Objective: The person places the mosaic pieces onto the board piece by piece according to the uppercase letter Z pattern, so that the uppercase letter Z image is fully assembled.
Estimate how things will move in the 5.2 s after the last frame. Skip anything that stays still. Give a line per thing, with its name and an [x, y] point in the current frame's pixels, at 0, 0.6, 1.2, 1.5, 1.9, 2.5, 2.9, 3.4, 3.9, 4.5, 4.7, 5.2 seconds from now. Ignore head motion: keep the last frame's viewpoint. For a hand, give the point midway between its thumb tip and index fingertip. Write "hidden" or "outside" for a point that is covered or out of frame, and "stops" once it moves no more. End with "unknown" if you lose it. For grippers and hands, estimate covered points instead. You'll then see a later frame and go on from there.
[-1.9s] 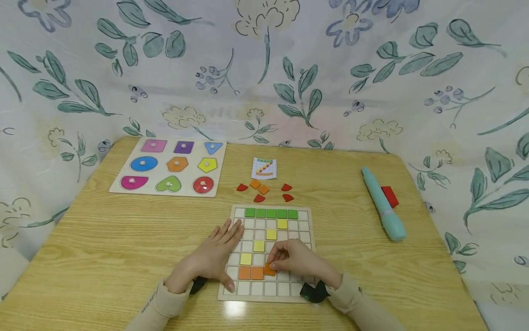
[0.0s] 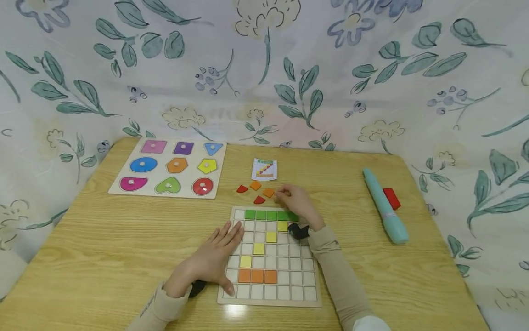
orange square tile: [269, 192] [269, 199] [272, 198] [277, 213] [283, 244] [284, 275] stops
orange square tile: [255, 186] [255, 186] [255, 186] [255, 186] [255, 186] [255, 186] [255, 186] [255, 186] [262, 191] [272, 201] [271, 201] [280, 195]
right hand: [269, 193] [261, 197] [263, 199] [271, 206] [279, 237] [275, 267] [274, 269] [256, 200] [257, 198] [272, 193] [267, 193] [274, 199]

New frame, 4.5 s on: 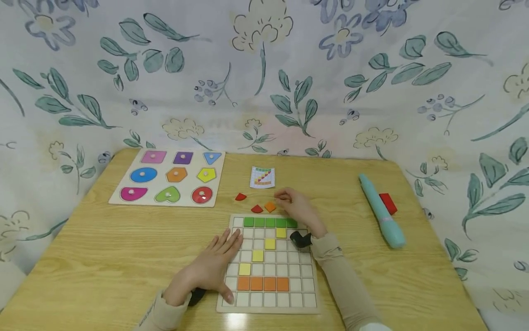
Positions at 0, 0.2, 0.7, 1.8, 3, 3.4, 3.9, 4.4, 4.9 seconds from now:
orange square tile: [270, 207] [270, 207] [279, 202] [294, 285] stops
red quarter-circle tile: [296, 205] [296, 205] [296, 205] [296, 205] [303, 203] [305, 208] [298, 228] [292, 233] [291, 233]
right hand: [270, 199] [265, 199] [272, 205] [286, 269] [294, 202] [300, 205] [291, 222] [286, 230] [286, 201]

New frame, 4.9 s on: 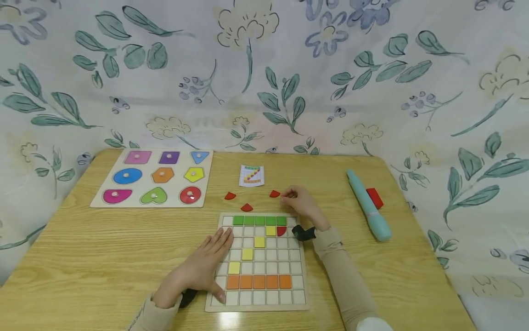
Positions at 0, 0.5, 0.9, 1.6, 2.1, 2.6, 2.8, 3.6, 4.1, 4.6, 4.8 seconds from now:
red quarter-circle tile: [274, 194] [274, 194] [275, 194] [280, 199] [275, 232] [271, 242] stops
right hand: [275, 200] [268, 192] [268, 195] [276, 199] [270, 228] [266, 238] [266, 237] [249, 208] [242, 205] stops

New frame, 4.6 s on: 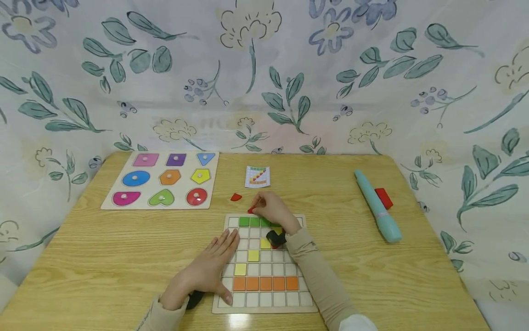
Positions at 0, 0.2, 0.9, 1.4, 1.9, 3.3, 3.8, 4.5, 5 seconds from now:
red quarter-circle tile: [252, 210] [252, 207] [267, 235] [267, 254] stops
red quarter-circle tile: [236, 198] [236, 198] [236, 198] [236, 198] [236, 198] [245, 209] [241, 213] [243, 208] [246, 213]
right hand: [246, 209] [248, 208] [261, 231] [262, 250] [254, 251] [242, 205] [238, 207] [236, 211] [243, 217]

